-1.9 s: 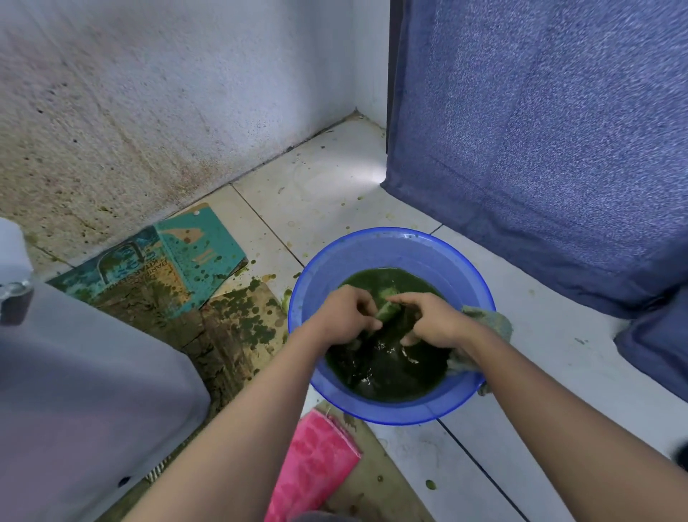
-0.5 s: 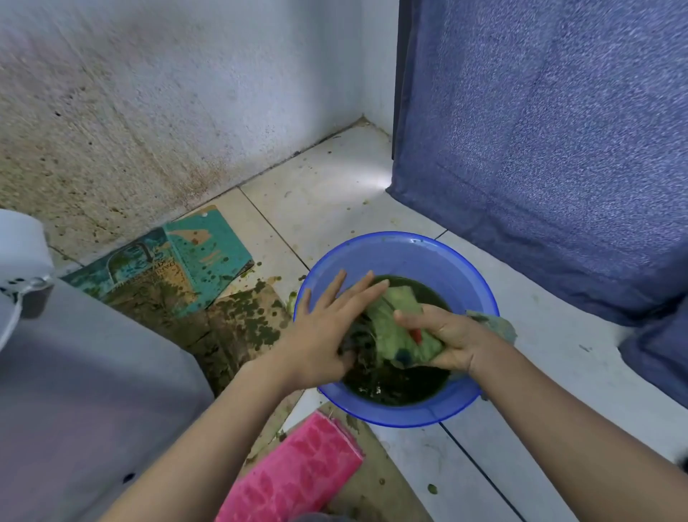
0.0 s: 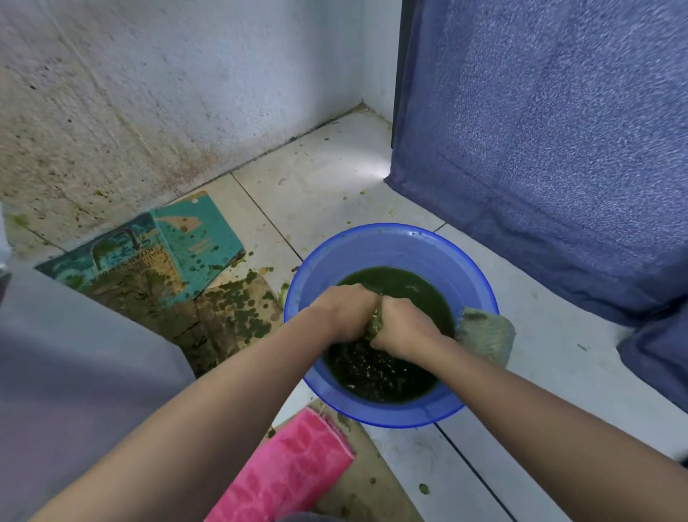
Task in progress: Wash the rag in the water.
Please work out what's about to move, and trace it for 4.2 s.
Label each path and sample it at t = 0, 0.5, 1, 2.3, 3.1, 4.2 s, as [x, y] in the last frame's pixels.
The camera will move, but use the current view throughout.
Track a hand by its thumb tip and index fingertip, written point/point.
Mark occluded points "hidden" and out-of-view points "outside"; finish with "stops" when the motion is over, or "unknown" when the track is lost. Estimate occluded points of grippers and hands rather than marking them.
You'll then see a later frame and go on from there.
green rag with red and blue dots: [375, 320] [383, 323] [375, 303] [376, 312] [372, 331] [370, 327]
left hand: [364, 318]/[371, 315] [363, 301]/[378, 265] [357, 295]/[364, 274] [372, 343]/[379, 339] [355, 347]/[355, 336] [344, 305]/[356, 311]
right hand: [374, 339]/[378, 322] [350, 329]/[351, 324] [348, 333]/[358, 329] [388, 306]/[382, 293] [355, 364]/[372, 330] [414, 289]/[392, 292]

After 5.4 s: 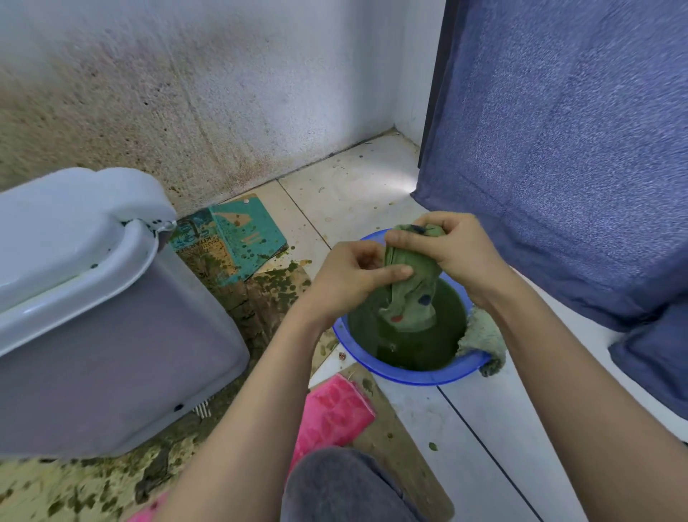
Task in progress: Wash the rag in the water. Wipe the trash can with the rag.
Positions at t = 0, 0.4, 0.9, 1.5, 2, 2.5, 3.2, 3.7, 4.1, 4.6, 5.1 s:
green rag with red and blue dots: [412, 278] [411, 293] [414, 390] [421, 402] [436, 389] [404, 389] stops
gray-green knitted rag: [485, 339] [485, 339] [485, 339] [485, 339] [485, 339] [500, 336] [354, 324] outside outside outside outside
gray pedal trash can with white lid: [107, 323] [107, 323] [107, 323] [107, 323] [107, 323] [107, 323] [107, 323] [107, 323] [137, 319] [146, 317] [147, 311]
left hand: [412, 270]/[398, 266] [392, 230]/[391, 228] [413, 359]/[399, 334] [418, 366]/[416, 363] [425, 349]/[421, 361] [456, 332]/[456, 336] [308, 303]/[360, 318] outside outside outside outside
right hand: [384, 236]/[401, 244] [419, 284]/[413, 258] [417, 373]/[425, 371] [432, 376]/[421, 370] [520, 355]/[522, 354] [514, 346]/[507, 339] [362, 314]/[359, 310] outside [18, 186]/[19, 174] [51, 199]/[51, 180] [46, 197]/[51, 183]

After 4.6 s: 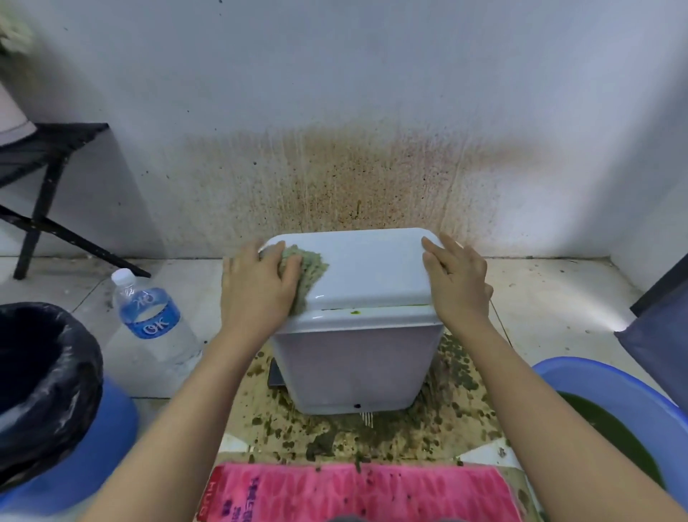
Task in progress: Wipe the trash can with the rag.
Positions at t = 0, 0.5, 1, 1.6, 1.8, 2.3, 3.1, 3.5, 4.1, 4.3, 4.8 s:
gray-green knitted rag: [301, 273] [360, 285] [267, 320] [253, 350] [227, 343] [248, 320] [230, 293] [256, 320] [272, 326] [330, 321] [296, 326]
left hand: [292, 256]/[282, 248] [360, 299]/[351, 266] [271, 329]/[260, 308] [244, 354]/[243, 339] [233, 336]/[224, 322] [258, 313]/[257, 301] [244, 291]/[246, 283] [257, 320]/[256, 303] [274, 323]/[266, 306] [326, 316]/[325, 305] [283, 330]/[288, 306]
right hand: [429, 250]/[423, 236] [432, 250]/[424, 238] [400, 274]/[393, 259] [401, 277]/[393, 261] [402, 275]/[393, 261] [350, 286]/[355, 267] [349, 286]/[355, 268] [350, 286]/[356, 267] [449, 263]/[451, 247] stops

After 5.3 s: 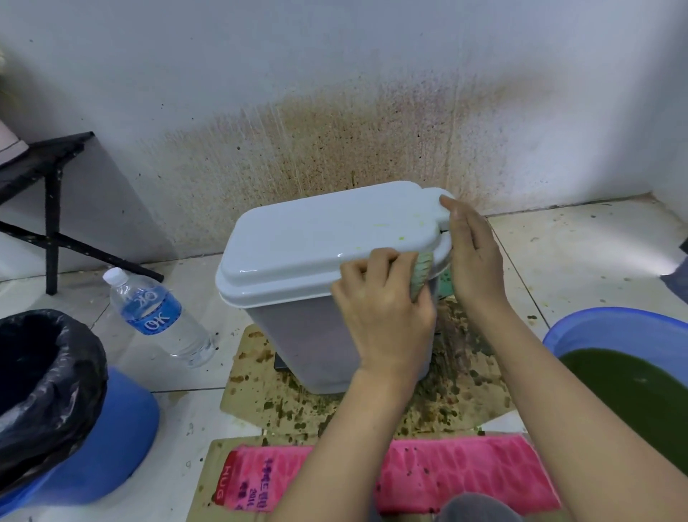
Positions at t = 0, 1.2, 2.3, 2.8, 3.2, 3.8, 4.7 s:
gray-green knitted rag: [420, 272] [297, 309] [437, 222] [398, 250] [501, 323] [458, 247] [449, 240]
gray pedal trash can with white lid: [342, 291] [350, 292] [357, 289] [365, 293] [361, 302] [348, 291] [343, 290]
left hand: [413, 275]/[413, 261] [288, 326]/[300, 289] [444, 220]/[436, 208] [393, 288]/[411, 262] [536, 324]/[522, 275] [430, 193]/[426, 187] [428, 196]/[425, 190]
right hand: [459, 213]/[441, 197] [452, 220]/[441, 200] [462, 220]/[442, 202] [484, 206]/[447, 197] [532, 262]/[458, 273] [445, 242]/[449, 227] [463, 248]/[442, 228]

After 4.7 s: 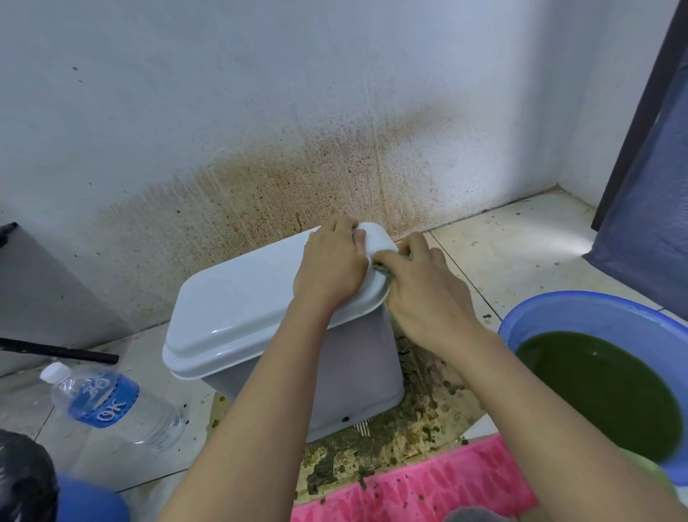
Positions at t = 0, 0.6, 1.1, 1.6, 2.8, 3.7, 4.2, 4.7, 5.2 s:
gray-green knitted rag: [382, 269] [384, 270] [373, 328] [412, 299] [399, 306] [388, 269] [370, 293] [338, 311] [253, 337]
left hand: [357, 231]/[355, 225] [357, 230]/[355, 224] [351, 234]/[355, 232] [352, 233]/[356, 231] [352, 234]/[358, 239] [354, 232]/[359, 233] [344, 227]/[355, 223] [266, 242]/[279, 236] [217, 288]/[210, 271]
right hand: [395, 274]/[373, 258] [386, 266]/[378, 260] [382, 340]/[367, 311] [416, 309]/[406, 281] [402, 276]/[392, 260] [392, 257]/[381, 244] [382, 305]/[375, 295] [353, 320]/[343, 306] [264, 352]/[258, 338]

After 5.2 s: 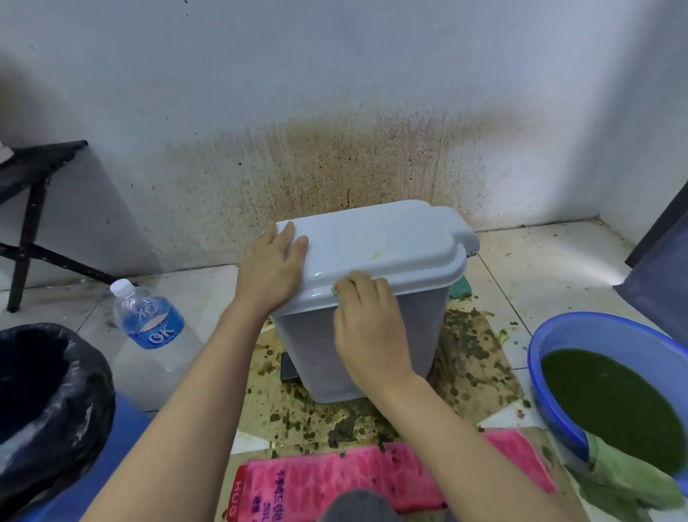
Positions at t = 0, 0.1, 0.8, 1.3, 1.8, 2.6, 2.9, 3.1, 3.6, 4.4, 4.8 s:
gray-green knitted rag: [338, 288] [337, 295] [341, 275] [385, 317] [375, 375] [306, 391] [286, 340] [290, 263] [315, 229] [318, 253] [305, 297]
gray pedal trash can with white lid: [360, 303] [362, 304] [357, 306] [357, 318] [357, 318] [353, 312] [354, 285] [353, 282] [354, 275] stops
left hand: [301, 239]/[289, 223] [299, 240]/[288, 225] [276, 233]/[283, 224] [407, 385]/[357, 292] [353, 322]/[360, 339] [324, 394]/[308, 374] [296, 335]/[269, 310] [283, 251]/[256, 251] [322, 247]/[311, 225] [319, 276]/[325, 247] [296, 323]/[308, 293]
right hand: [347, 303]/[340, 291] [339, 295]/[329, 283] [342, 223]/[328, 231] [418, 269]/[386, 269] [395, 337]/[394, 291] [371, 290]/[369, 258] [345, 213]/[347, 191] [339, 191]/[341, 188] [338, 180]/[339, 186] stops

